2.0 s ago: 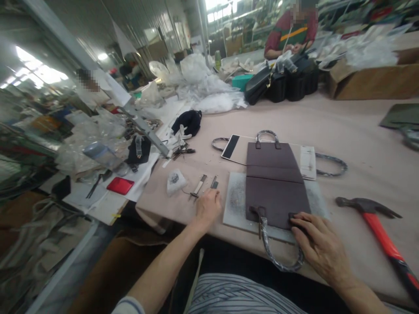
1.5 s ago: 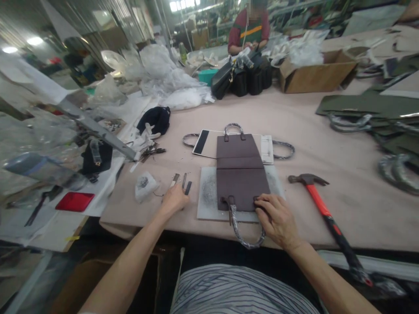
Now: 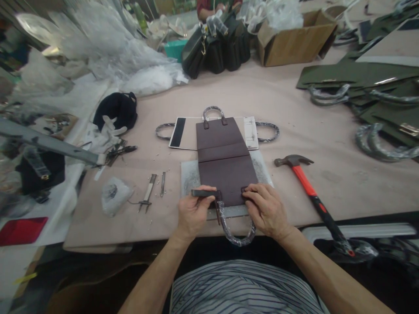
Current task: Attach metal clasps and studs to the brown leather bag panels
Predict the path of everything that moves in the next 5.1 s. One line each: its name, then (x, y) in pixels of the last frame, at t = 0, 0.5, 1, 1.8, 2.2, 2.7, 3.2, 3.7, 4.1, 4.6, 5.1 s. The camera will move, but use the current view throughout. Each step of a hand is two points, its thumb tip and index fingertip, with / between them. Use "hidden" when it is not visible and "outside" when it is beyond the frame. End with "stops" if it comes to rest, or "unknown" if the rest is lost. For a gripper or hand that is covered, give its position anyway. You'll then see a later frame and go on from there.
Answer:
red and black claw hammer: (311, 194) (311, 194) (311, 194) (311, 194) (313, 201) (310, 205) outside (309, 190) (302, 198) stops
flat dark metal punch: (205, 193) (214, 192) (219, 192) (226, 190) (230, 190) (231, 188) (230, 187) (227, 191) (226, 194) (221, 194) (213, 188)
left hand: (211, 195)/(212, 191) (219, 193)/(221, 190) (223, 194)/(225, 191) (227, 193)/(231, 191) (229, 195)/(233, 192) (229, 193)/(233, 190) (228, 193)/(233, 191) (228, 195)/(231, 193) (229, 196)/(231, 193) (225, 195)/(228, 193) (219, 189)/(220, 187)
right hand: (249, 200)/(242, 197) (248, 201)/(243, 196) (248, 200)/(242, 197) (282, 193)/(279, 185) (301, 198)/(307, 198) (302, 212)/(311, 227) (366, 233)/(349, 232) (306, 189)/(308, 202) (259, 191)/(255, 183) (249, 190)/(244, 184) (248, 191)/(243, 184)

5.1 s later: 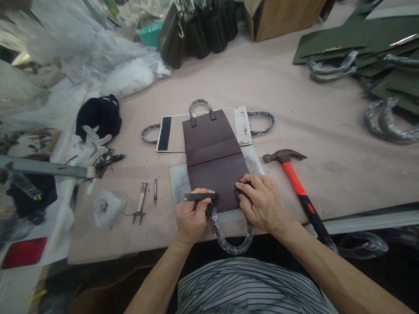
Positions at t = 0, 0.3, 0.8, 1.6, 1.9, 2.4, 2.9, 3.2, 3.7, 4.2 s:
red and black claw hammer: (302, 194) (302, 194) (302, 194) (302, 194) (301, 199) (355, 202) outside (338, 206) (305, 190) (305, 190)
flat dark metal punch: (201, 196) (212, 198) (216, 197) (221, 196) (221, 193) (225, 192) (226, 190) (225, 192) (225, 194) (157, 169)
left hand: (208, 197)/(210, 194) (217, 197)/(220, 195) (221, 197)/(224, 195) (225, 199)/(227, 196) (225, 198)/(228, 196) (226, 198)/(230, 195) (227, 198)/(230, 196) (227, 198)/(230, 196) (228, 200)/(231, 196) (162, 175)/(163, 175)
right hand: (241, 194)/(236, 186) (241, 194)/(236, 186) (242, 194)/(236, 186) (285, 194)/(281, 184) (303, 205)/(305, 201) (340, 215)/(329, 224) (361, 308)/(353, 291) (330, 218)/(341, 237) (251, 199)/(247, 186) (238, 202)/(232, 189)

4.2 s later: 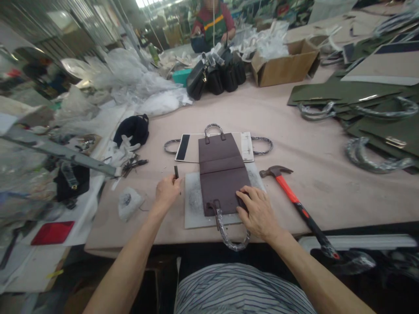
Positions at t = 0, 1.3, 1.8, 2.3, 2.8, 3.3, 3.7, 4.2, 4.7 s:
red and black claw hammer: (297, 202) (297, 202) (297, 202) (297, 202) (297, 202) (309, 186) (298, 199) (303, 208) (304, 210)
flat dark metal punch: (176, 174) (175, 184) stops
thin round metal punch: hidden (174, 194) (221, 192) (223, 192) (226, 194) (230, 193) (230, 194) stops
left hand: (179, 178)/(180, 179) (184, 195)/(181, 192) (225, 195)/(224, 193) (225, 195)/(227, 195) (227, 199)/(231, 199) (228, 199)/(233, 200) stops
right hand: (240, 206)/(236, 195) (239, 205)/(236, 194) (239, 206)/(236, 194) (238, 206)/(236, 194) (295, 204)/(300, 205) (295, 187)/(293, 197) (284, 211)/(296, 220) (295, 208)/(304, 221) (244, 207)/(240, 197)

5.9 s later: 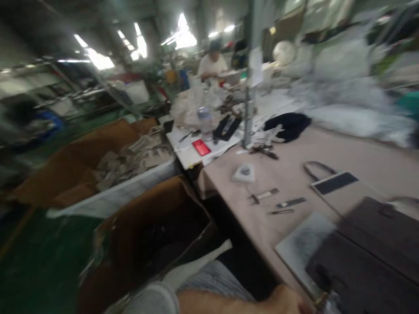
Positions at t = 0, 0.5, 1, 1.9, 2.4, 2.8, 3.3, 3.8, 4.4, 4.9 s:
brown leather bag panel with handles: hidden (286, 242) (181, 202) (148, 225) (154, 233) hidden hidden hidden hidden hidden
brown bag panel with beige lining and gold clasp: (350, 196) (350, 196) (350, 196) (350, 196) (350, 196) (350, 196) (350, 196) (363, 226) outside outside

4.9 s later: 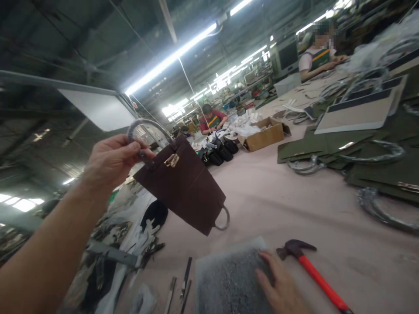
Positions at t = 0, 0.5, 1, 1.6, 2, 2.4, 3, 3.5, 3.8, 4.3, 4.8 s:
brown bag panel with beige lining and gold clasp: (187, 186) (161, 219) (219, 257) (223, 254) stops
two-pronged metal punch: (170, 297) (170, 297) (170, 297) (170, 297) (170, 297) (170, 297) (163, 299) (181, 307) outside (181, 313) (189, 311)
left hand: (143, 142)/(145, 146) (34, 181)/(27, 190) outside outside outside outside (162, 309)/outside (183, 312)/(184, 307) outside/(186, 311) (192, 313)/(192, 307) (199, 312)/(200, 306)
right hand: (262, 266)/(260, 253) (206, 257)/(178, 273) (219, 237)/(222, 229) (244, 272)/(239, 255) outside/(232, 300) outside/(234, 299) outside/(233, 300) outside/(231, 299) outside/(230, 299) outside/(222, 299) outside/(223, 299)

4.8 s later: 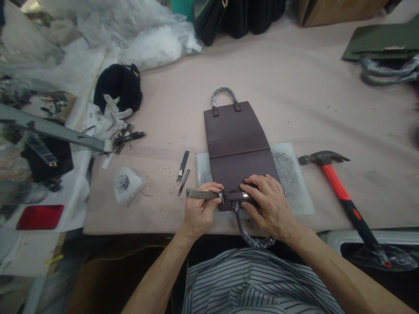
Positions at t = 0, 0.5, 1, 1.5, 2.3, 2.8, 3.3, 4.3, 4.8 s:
red and black claw hammer: (345, 198) (345, 198) (345, 198) (345, 198) (343, 198) (344, 199) (352, 223) hidden (363, 197)
two-pronged metal punch: (204, 194) (208, 194) (208, 195) (209, 189) (214, 194) (217, 193) (222, 190) (227, 186) (228, 191)
left hand: (220, 197)/(220, 193) (221, 198)/(223, 194) (221, 198)/(223, 195) (222, 195)/(225, 194) (225, 198)/(227, 197) (226, 198)/(228, 197) (226, 199)/(231, 197) stops
right hand: (244, 202)/(240, 188) (244, 201)/(239, 188) (245, 201)/(241, 189) (249, 203)/(244, 189) (329, 201)/(330, 191) (333, 197)/(338, 186) (339, 201)/(341, 216) unknown

